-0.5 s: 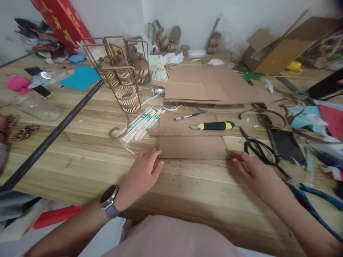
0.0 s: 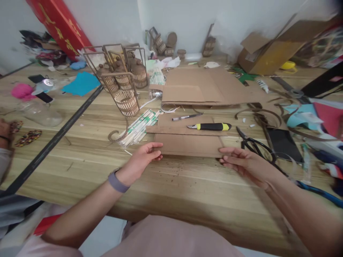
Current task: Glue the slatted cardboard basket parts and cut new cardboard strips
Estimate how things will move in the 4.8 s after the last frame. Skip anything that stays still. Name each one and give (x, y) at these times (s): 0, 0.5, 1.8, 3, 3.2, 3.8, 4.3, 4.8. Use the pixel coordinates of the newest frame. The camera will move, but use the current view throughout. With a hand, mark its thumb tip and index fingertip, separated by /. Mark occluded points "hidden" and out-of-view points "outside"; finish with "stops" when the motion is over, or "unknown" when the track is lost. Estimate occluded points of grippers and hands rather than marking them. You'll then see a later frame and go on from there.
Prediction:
yellow and black utility knife: (211, 126) (211, 126) (230, 141) (234, 142) (233, 144) (258, 163) (256, 178) (258, 178)
small rectangular cardboard sheet: (189, 138) (189, 136) (187, 147) stops
left hand: (162, 152)/(162, 145) (157, 149)/(160, 141) (153, 166)/(156, 159) (166, 152)/(158, 157) (166, 151)/(158, 155) (167, 148)/(158, 154) (176, 159)/(174, 155) (190, 180)/(194, 158)
right hand: (223, 157)/(220, 150) (224, 153)/(221, 141) (231, 146)/(224, 148) (235, 146)/(231, 144) (238, 148)/(230, 149) (257, 176)/(258, 162) (262, 187)/(255, 172) (264, 187)/(254, 170)

